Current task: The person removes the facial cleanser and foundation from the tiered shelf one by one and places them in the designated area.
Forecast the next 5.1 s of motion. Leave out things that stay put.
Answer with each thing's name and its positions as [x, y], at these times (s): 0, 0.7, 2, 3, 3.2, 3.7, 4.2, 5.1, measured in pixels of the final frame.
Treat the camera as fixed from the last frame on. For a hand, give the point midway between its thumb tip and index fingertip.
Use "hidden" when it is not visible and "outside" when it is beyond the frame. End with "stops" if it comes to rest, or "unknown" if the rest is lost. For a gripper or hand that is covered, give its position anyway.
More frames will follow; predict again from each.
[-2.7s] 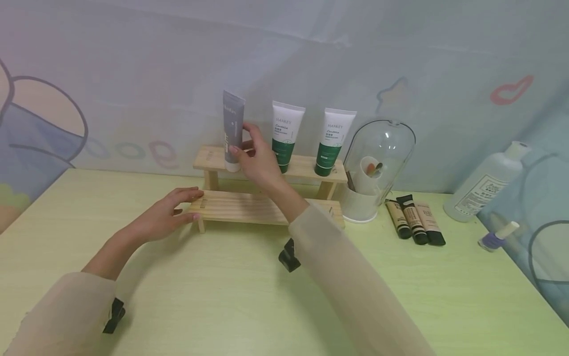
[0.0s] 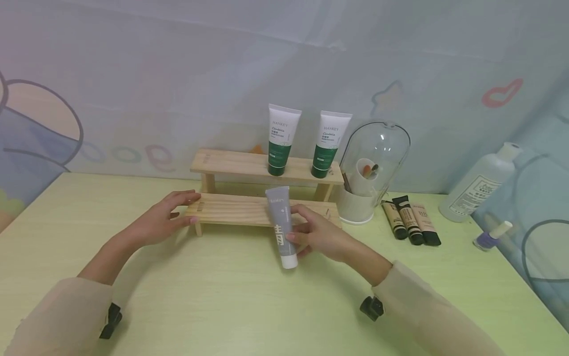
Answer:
gray tube with white cap: [283, 227] [325, 243] [408, 270] [410, 273] stops
right hand: [282, 221] [323, 236] [399, 259] [405, 260] [405, 261] [406, 262] [412, 256] [392, 246]

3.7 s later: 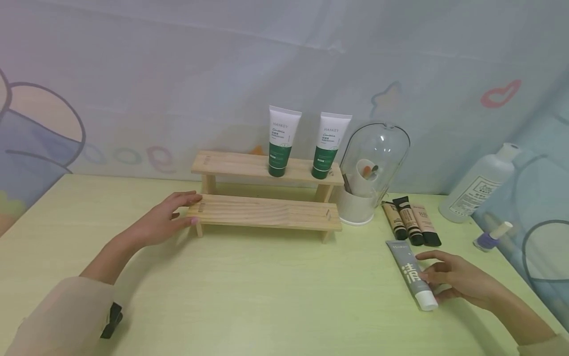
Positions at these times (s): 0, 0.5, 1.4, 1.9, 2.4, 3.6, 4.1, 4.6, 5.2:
right hand: [406, 262] [413, 256] [392, 246] [369, 239] [347, 234] [296, 188] [290, 166] [285, 155] [280, 147]

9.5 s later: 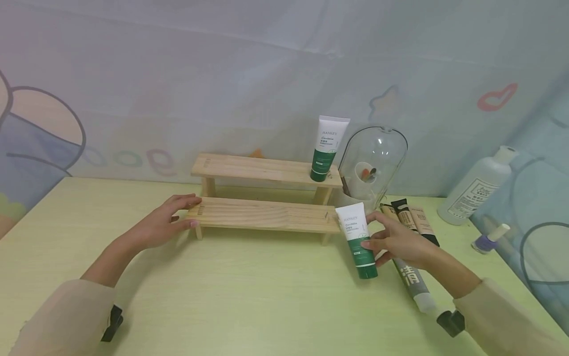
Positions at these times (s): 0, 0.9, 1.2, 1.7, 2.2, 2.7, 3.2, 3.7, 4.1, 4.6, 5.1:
white and green cleanser tube: [358, 241] [418, 254] [433, 261] [438, 277] [434, 280] stops
right hand: [354, 230] [410, 241] [426, 247] [430, 263] [424, 265] [422, 264] [427, 266] [434, 257] [426, 244] [402, 236] [376, 231]

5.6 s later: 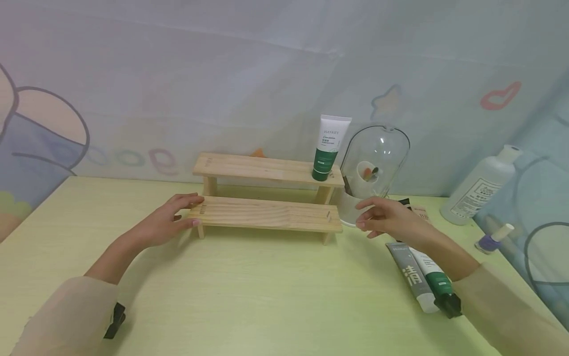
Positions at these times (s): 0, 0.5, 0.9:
right hand: [350, 214] [336, 184] [331, 167]

